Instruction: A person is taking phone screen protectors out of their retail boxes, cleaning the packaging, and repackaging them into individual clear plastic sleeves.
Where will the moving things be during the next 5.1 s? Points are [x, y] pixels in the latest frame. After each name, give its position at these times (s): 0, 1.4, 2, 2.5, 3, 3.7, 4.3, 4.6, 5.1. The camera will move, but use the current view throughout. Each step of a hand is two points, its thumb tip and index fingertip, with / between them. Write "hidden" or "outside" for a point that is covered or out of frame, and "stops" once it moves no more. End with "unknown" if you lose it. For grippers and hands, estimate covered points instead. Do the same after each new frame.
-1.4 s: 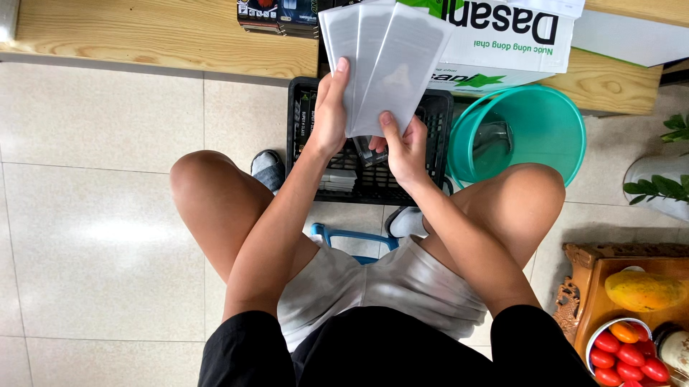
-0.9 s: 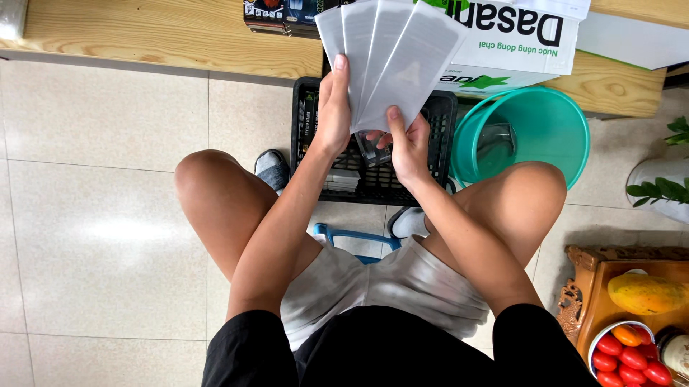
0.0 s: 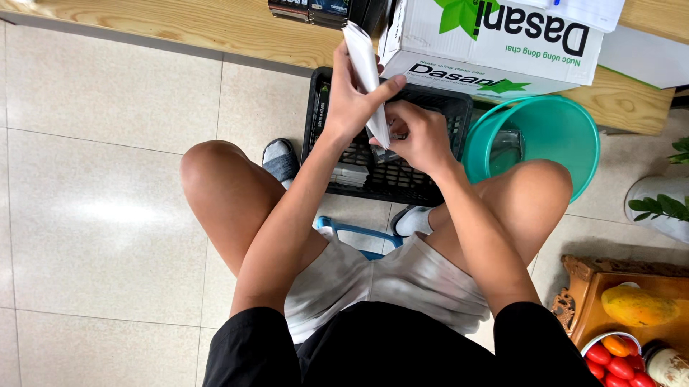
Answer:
stack of sleeved screen protectors: [367, 82] [328, 108] stops
translucent white sleeve: hidden [334, 115] [371, 72] [391, 76] [414, 91] [440, 144] [432, 147] [417, 76] [418, 69]
black Super Glass screen protector: hidden hidden hidden hidden [414, 80] [485, 106] [568, 83] [491, 96] [445, 100]
left hand: [401, 80]/[366, 47] [415, 120]/[403, 90] [367, 64]/[326, 36] [390, 64]/[396, 68] [417, 77]/[412, 91] [444, 139]/[439, 141] [436, 141]/[428, 150] [412, 66]/[421, 79] [430, 69]/[426, 91]
right hand: [372, 140]/[386, 120] [336, 137]/[343, 138] [388, 111]/[392, 112] [405, 131]/[406, 119] [408, 152]/[423, 117] [542, 68]/[534, 74] [614, 93]/[578, 50] [527, 93]/[475, 73] [479, 95]/[426, 86]

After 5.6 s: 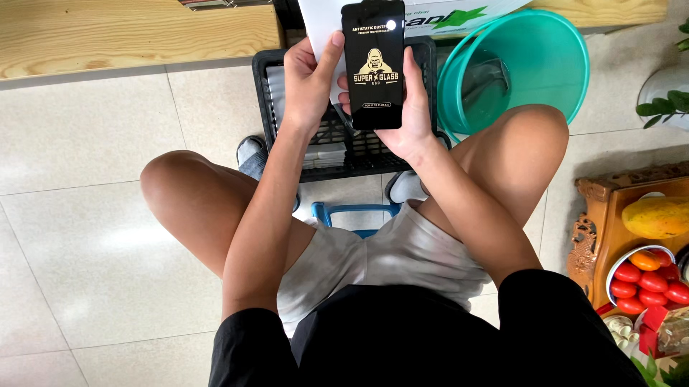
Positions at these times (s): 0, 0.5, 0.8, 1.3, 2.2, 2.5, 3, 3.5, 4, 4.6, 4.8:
translucent white sleeve: [328, 41] [325, 38] [321, 37] [326, 36] [316, 62] [310, 65] [307, 63] [306, 58] [344, 70] [386, 97] [392, 98]
black Super Glass screen protector: [376, 66] [374, 66] [372, 67] [380, 61] [358, 54] [359, 54] [358, 52] [357, 51] [392, 38] [469, 15] [451, 21]
left hand: [340, 37]/[343, 61] [340, 35]/[344, 60] [339, 37]/[344, 58] [326, 34]/[341, 46] [340, 41]/[340, 61] [339, 40]/[341, 58] [339, 39]/[330, 64] [339, 40]/[342, 56] [347, 44]/[356, 47] [388, 90]/[381, 101] [392, 94]/[385, 105]
right hand: [409, 50]/[348, 60] [408, 54]/[350, 62] [409, 58]/[347, 60] [403, 60]/[366, 63] [389, 62]/[386, 35] [387, 67]/[388, 39] [383, 72]/[386, 44] [383, 69]/[386, 44] [376, 69]/[411, 13] [512, 23]/outside [490, 29]/[428, 5]

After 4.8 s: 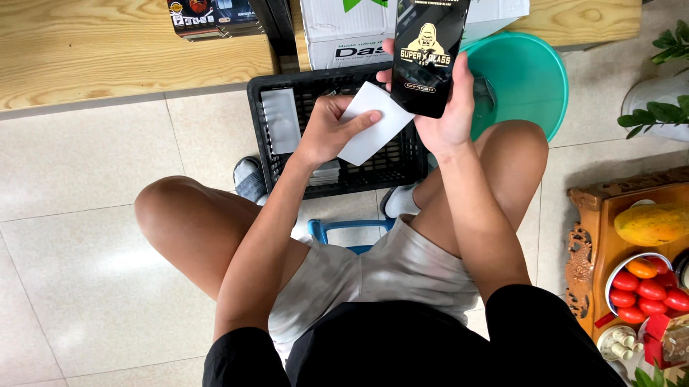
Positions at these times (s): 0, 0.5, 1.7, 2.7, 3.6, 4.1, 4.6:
translucent white sleeve: [369, 124] [372, 136] [328, 126] [338, 133] stops
black Super Glass screen protector: [427, 49] [397, 65] hidden hidden hidden hidden hidden
translucent white sleeve: hidden hidden hidden [287, 123] [287, 116] [305, 76] [341, 95]
left hand: [378, 116]/[372, 125] [377, 120]/[383, 118] [240, 70]/[250, 61] [333, 108]/[343, 103] [337, 97]/[343, 89] [287, 74]/[240, 61] [354, 86]/[346, 97]
right hand: [462, 56]/[406, 35] [462, 62]/[433, 18] [347, 135]/[355, 143] [295, 142]/[305, 147] [305, 136]/[312, 141] [337, 114]/[341, 120] [389, 79]/[384, 73]

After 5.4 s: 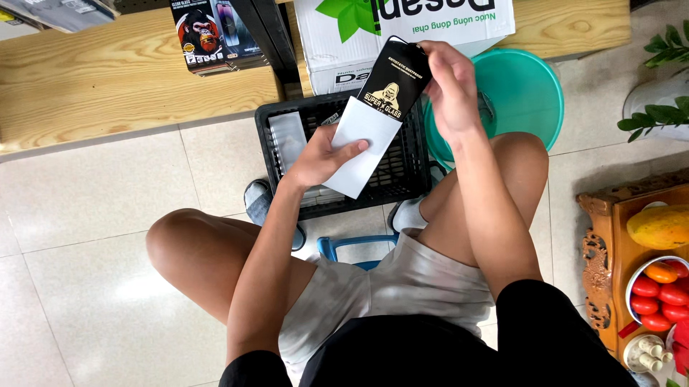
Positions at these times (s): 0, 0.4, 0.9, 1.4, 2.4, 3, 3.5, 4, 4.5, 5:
translucent white sleeve: [360, 147] [364, 162] [317, 96] [311, 94] [319, 91] [343, 121] [323, 111] [322, 110] [359, 129] [356, 125]
black Super Glass screen protector: [386, 97] [417, 71] [358, 119] [353, 121] [360, 114] [353, 102] [342, 100] [347, 101] [380, 137] [375, 131]
left hand: [365, 145]/[368, 138] [372, 161]/[378, 161] [319, 86]/[325, 104] [310, 97]/[315, 110] [326, 95]/[326, 109] [348, 107]/[349, 125] [323, 98]/[317, 121] [329, 101]/[322, 121] [372, 129]/[362, 143] [367, 124]/[352, 140]
right hand: [430, 58]/[414, 50] [448, 74]/[411, 33] [385, 92]/[335, 115] [378, 100]/[331, 112] [387, 97]/[338, 106] [353, 115]/[367, 79] [369, 110]/[367, 86] [373, 108]/[371, 90] [377, 91]/[388, 95] [375, 98]/[379, 89]

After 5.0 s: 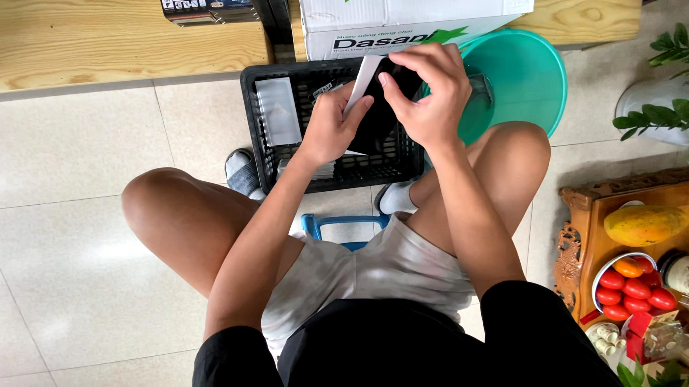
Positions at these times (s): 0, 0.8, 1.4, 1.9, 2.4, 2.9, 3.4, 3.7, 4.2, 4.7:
translucent white sleeve: [357, 97] [358, 101] [346, 91] [359, 101] [369, 123] [370, 124] [370, 127] [371, 129] stops
black Super Glass screen protector: [379, 105] [376, 107] [372, 83] [413, 59] [460, 49] [465, 50] [470, 52] [455, 57] [437, 62] [396, 83]
left hand: [369, 97]/[352, 114] [367, 103]/[370, 102] [358, 88]/[357, 84] [359, 83]/[334, 111] [380, 110]/[369, 129] [381, 114]/[373, 130] [382, 116]/[373, 132] [386, 122]/[379, 133] [392, 130]/[385, 142] [384, 118]/[389, 123]
right hand: [383, 68]/[389, 57] [385, 74]/[391, 67] [372, 73]/[389, 46] [434, 38]/[438, 17] [510, 26]/[455, 4] [515, 24]/[458, 2] [520, 25]/[465, 1] [501, 27]/[444, 6] [477, 31]/[421, 11] [463, 42]/[426, 21]

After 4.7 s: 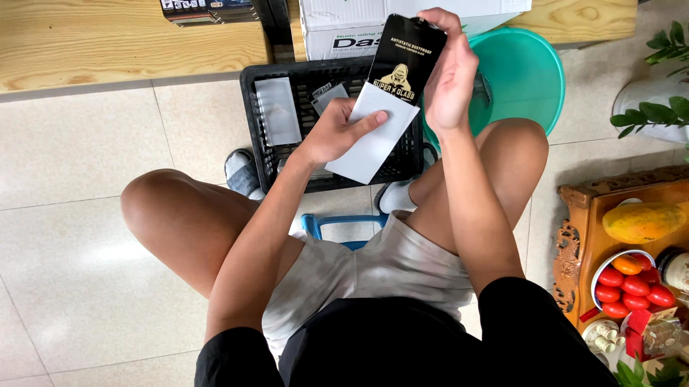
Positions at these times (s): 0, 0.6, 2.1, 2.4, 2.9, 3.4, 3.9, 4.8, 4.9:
translucent white sleeve: [372, 132] [342, 85] [328, 106] stops
translucent white sleeve: hidden hidden [282, 113] [282, 111] [297, 80] [297, 82] [318, 94] [355, 130] [356, 136]
black Super Glass screen protector: hidden hidden hidden hidden hidden hidden [316, 81] [371, 104] [387, 90]
left hand: [384, 117]/[389, 122] [332, 67]/[342, 75] [375, 143]/[378, 143] [373, 136]/[377, 136] [300, 71]/[274, 45] [280, 54]/[289, 55] [316, 68]/[320, 68] [367, 116]/[369, 107] [371, 121]/[373, 120]
right hand: [462, 39]/[424, 19] [358, 91]/[361, 81] [288, 134]/[298, 133] [297, 127]/[304, 128] [328, 113]/[340, 112] [325, 151]/[329, 102] [340, 116]/[357, 60] [382, 72]/[381, 75] [413, 47]/[411, 47]

